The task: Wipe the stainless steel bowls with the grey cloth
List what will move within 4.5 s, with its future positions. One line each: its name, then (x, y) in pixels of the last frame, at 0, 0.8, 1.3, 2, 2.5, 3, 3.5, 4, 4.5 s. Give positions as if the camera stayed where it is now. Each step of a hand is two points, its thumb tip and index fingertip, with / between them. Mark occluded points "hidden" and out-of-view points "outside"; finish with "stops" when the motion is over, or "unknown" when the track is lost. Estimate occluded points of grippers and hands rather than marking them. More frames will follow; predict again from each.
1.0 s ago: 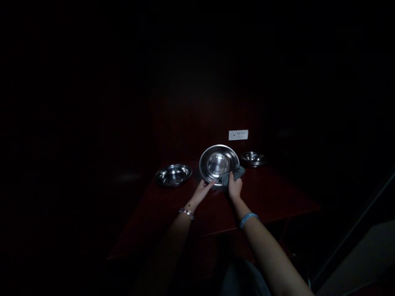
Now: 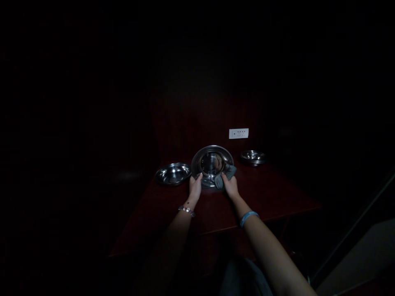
left hand: (203, 173)/(202, 169) (216, 180)/(215, 173) (209, 176)/(209, 172) (208, 173)/(205, 167) (208, 176)/(206, 170) unknown
right hand: (222, 173)/(221, 174) (223, 171)/(221, 172) (221, 173)/(221, 170) (224, 172)/(222, 171) (214, 176)/(212, 177) (219, 175)/(219, 174) (223, 174)/(222, 173) stops

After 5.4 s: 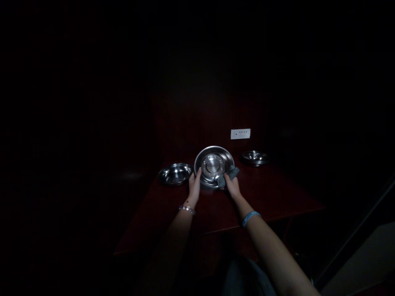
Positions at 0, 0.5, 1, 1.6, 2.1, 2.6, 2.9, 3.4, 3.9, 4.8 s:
left hand: (201, 169)/(202, 167) (209, 178)/(208, 172) unknown

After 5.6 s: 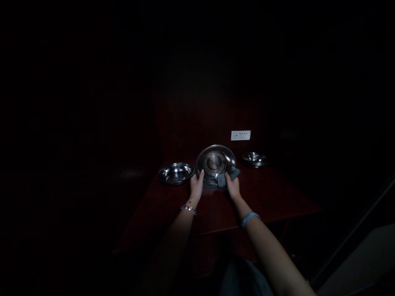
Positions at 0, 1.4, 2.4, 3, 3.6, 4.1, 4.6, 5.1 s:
left hand: (204, 171)/(204, 170) (204, 174)/(203, 173) (216, 180)/(212, 173) (206, 176)/(204, 171) (205, 172)/(200, 167) unknown

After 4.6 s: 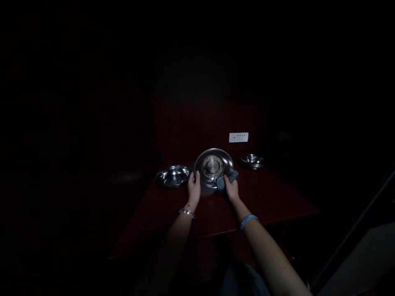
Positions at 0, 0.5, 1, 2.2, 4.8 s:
left hand: (199, 172)/(200, 171) (213, 181)/(210, 178) (204, 175)/(206, 176) (209, 179)/(207, 175) unknown
right hand: (225, 175)/(224, 175) (227, 175)/(225, 175) (225, 175)/(224, 176) (227, 175)/(225, 175) (226, 184)/(227, 172)

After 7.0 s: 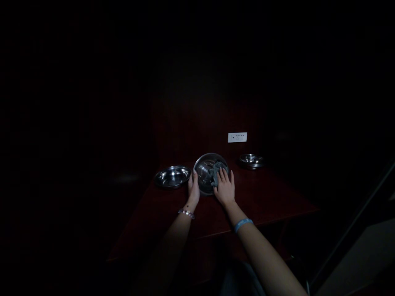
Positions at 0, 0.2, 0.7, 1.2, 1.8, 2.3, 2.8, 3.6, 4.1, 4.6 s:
stainless steel bowl: (211, 174) (214, 176) (218, 181) (216, 179) (220, 180) (220, 180) (212, 175) (215, 175) (216, 176) (223, 178)
grey cloth: (217, 173) (220, 174) (213, 173) (208, 185) (210, 176) (220, 171) (220, 173) (205, 181) (206, 181) (215, 174)
left hand: (195, 172)/(197, 169) (198, 172)/(202, 170) (203, 174)/(207, 172) (199, 173)/(204, 175) (201, 173)/(205, 173) (203, 173)/(208, 170) (196, 172)/(197, 167) unknown
right hand: (214, 185)/(216, 172) (214, 184)/(217, 171) (212, 187)/(210, 173) (208, 194)/(207, 191) (211, 190)/(207, 174) (218, 181)/(221, 166) (217, 183)/(219, 168) (209, 189)/(207, 189) (204, 194)/(200, 180) (209, 185)/(208, 176)

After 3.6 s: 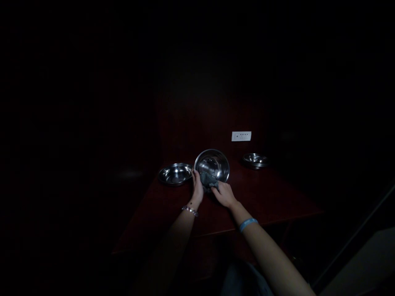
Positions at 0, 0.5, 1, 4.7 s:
stainless steel bowl: (218, 174) (220, 174) (227, 177) hidden
grey cloth: (209, 179) (209, 179) (219, 172) (225, 180)
right hand: (212, 187)/(210, 187) (207, 192)/(203, 178) (212, 183)/(211, 174) (221, 186)/(220, 179)

